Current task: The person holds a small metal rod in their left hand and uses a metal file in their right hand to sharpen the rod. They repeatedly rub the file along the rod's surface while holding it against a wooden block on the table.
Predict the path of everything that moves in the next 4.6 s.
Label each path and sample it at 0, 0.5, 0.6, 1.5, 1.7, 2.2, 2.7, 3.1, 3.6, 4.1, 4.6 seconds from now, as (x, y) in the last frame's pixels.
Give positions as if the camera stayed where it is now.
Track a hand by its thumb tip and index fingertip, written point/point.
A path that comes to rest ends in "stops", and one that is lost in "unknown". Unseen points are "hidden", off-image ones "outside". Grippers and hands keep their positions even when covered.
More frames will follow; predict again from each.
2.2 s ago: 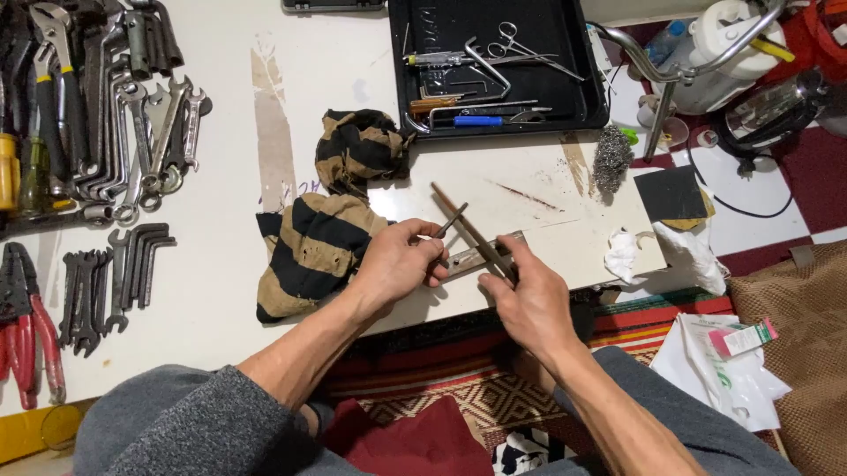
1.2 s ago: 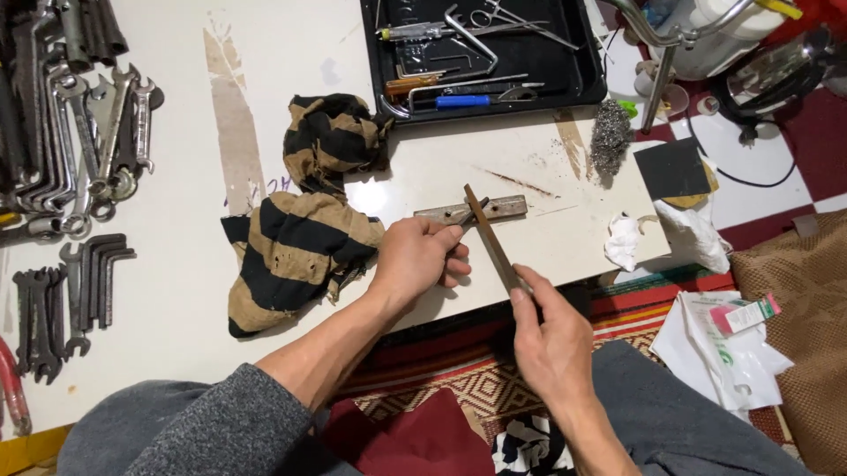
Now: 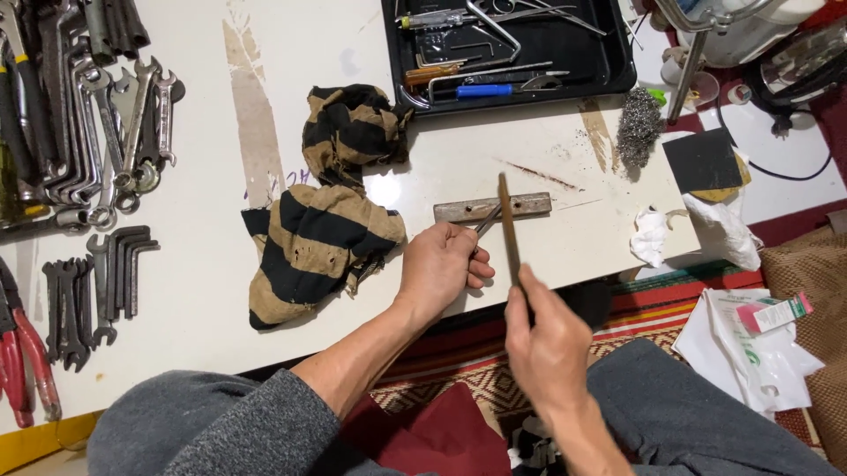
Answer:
long rusty metal file: (511, 238) (507, 246) (508, 245) (516, 235) (518, 232) (511, 243) (523, 240) (512, 236) (497, 252) (505, 243) (514, 239)
right hand: (515, 296)/(524, 266) (507, 306)/(518, 281) (509, 303)/(519, 276) (516, 289)/(525, 265) (516, 285)/(526, 260) (506, 300)/(520, 275) (518, 302)/(530, 277) (517, 295)/(525, 270) (504, 314)/(512, 286) (512, 301)/(519, 276) (521, 297)/(530, 270)

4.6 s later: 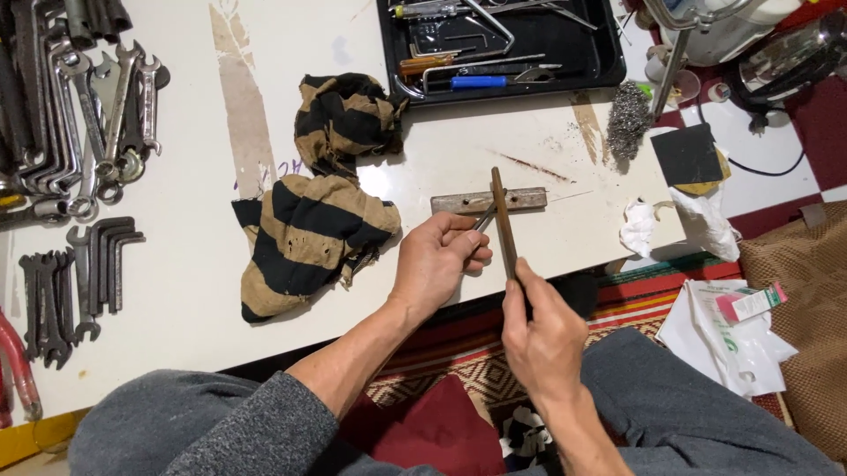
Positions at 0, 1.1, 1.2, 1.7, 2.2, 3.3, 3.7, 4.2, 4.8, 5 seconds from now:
small dark metal rod: (483, 222) (483, 225) (485, 222) (485, 218) (487, 221) (490, 225) (494, 234) stops
left hand: (474, 237)/(478, 226) (478, 242)/(482, 234) (479, 242)/(483, 234) (476, 240)/(481, 233) (479, 244)/(483, 238) (483, 247)/(487, 241) (485, 251)/(488, 242) (495, 254)/(491, 241) stops
right hand: (513, 289)/(521, 262) (504, 299)/(511, 276) (506, 290)/(514, 268) (506, 278)/(516, 255) (511, 278)/(519, 254) (513, 292)/(523, 265) (511, 299)/(519, 273) (517, 298)/(518, 277) (511, 278)/(513, 262) (511, 280)/(514, 264)

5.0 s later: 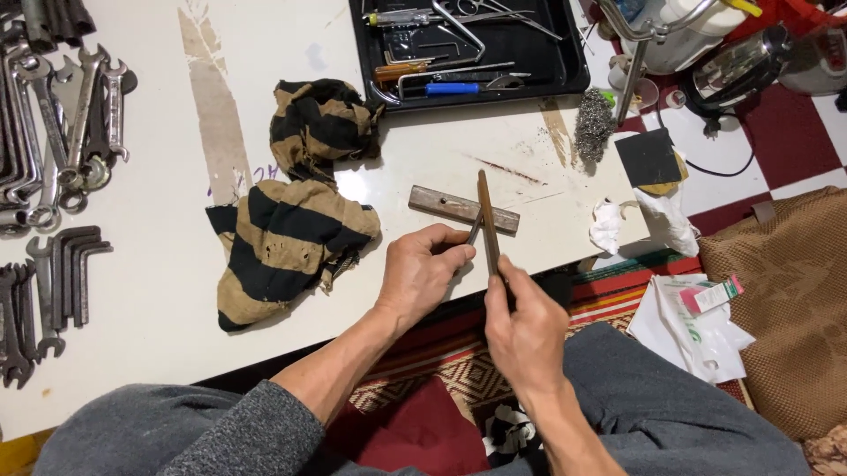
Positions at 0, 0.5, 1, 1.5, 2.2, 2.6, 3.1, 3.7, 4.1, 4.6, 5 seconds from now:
right hand: (491, 277)/(493, 262) (492, 289)/(498, 266) (492, 286)/(498, 265) (489, 264)/(493, 251) (494, 265)/(497, 249) (495, 300)/(500, 277) (503, 279)/(509, 256) (499, 265)/(500, 250) stops

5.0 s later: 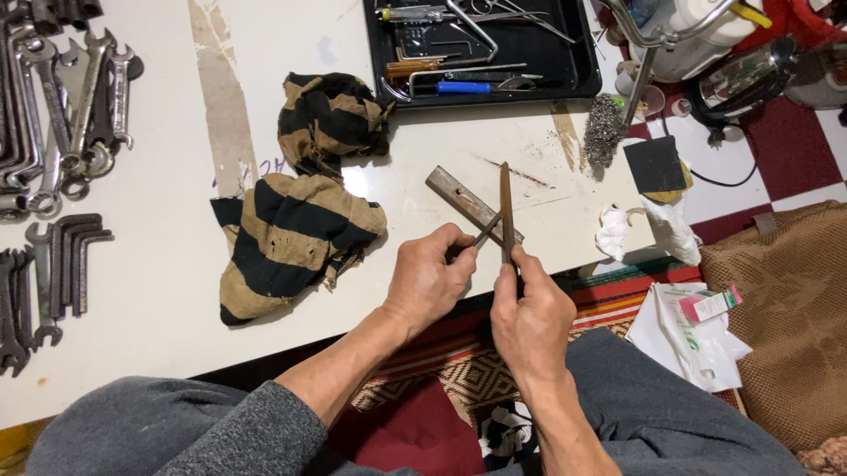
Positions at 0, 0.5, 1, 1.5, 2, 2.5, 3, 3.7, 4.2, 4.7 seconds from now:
long rusty metal file: (508, 225) (492, 234) (477, 244) (493, 236) (490, 246) (488, 242) (500, 234) (494, 250) (498, 237) (497, 241)
right hand: (508, 265)/(510, 249) (495, 289)/(501, 266) (483, 302)/(490, 278) (494, 292)/(501, 267) (485, 302)/(494, 280) (478, 296)/(487, 276) (495, 287)/(505, 263) (492, 309)/(502, 285) (495, 291)/(504, 268) (493, 297)/(504, 273)

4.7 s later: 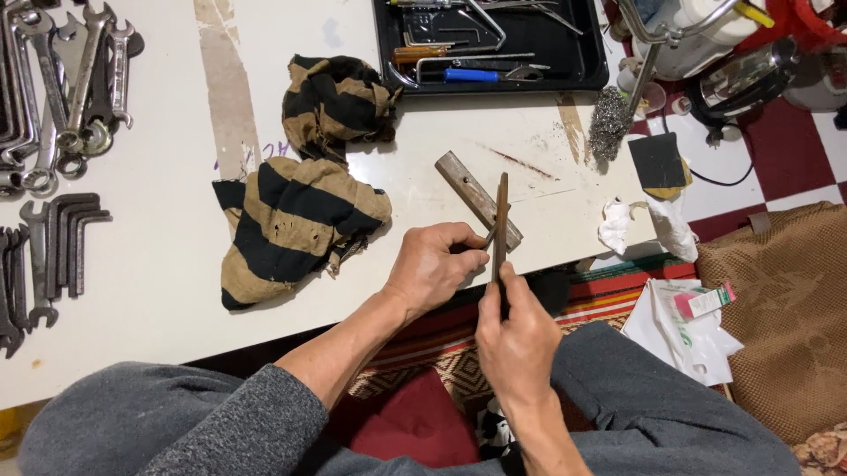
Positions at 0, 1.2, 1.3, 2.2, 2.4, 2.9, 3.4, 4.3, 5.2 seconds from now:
long rusty metal file: (500, 234) (494, 246) (496, 239) (498, 230) (497, 243) (502, 241) (506, 237) (509, 235) (524, 225)
right hand: (494, 290)/(506, 266) (488, 303)/(498, 281) (492, 292)/(501, 270) (497, 284)/(504, 259) (495, 300)/(503, 276) (491, 292)/(494, 273) (498, 289)/(503, 272) (506, 287)/(512, 265) (516, 273)/(519, 252)

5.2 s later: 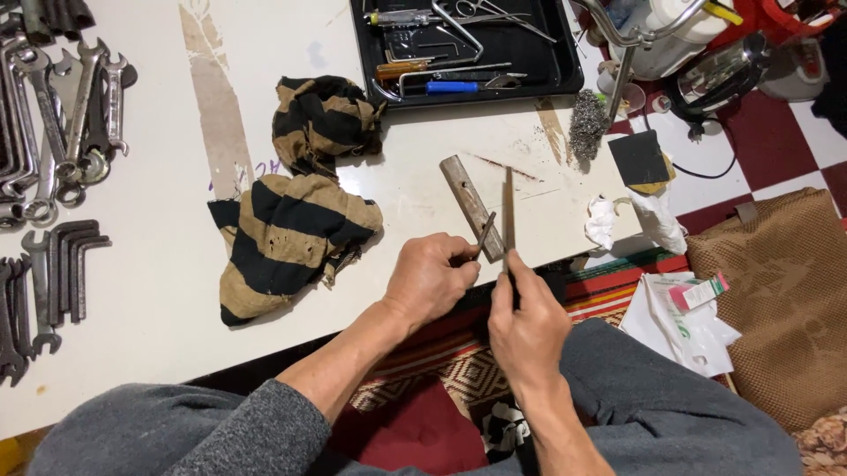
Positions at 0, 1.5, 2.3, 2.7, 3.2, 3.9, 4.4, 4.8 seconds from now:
long rusty metal file: (510, 226) (497, 238) (503, 227) (496, 236) (506, 248) (499, 248) stops
right hand: (505, 273)/(507, 253) (497, 293)/(505, 266) (501, 271)/(502, 252) (496, 288)/(503, 264) (505, 304)/(511, 278) (497, 305)/(505, 277) stops

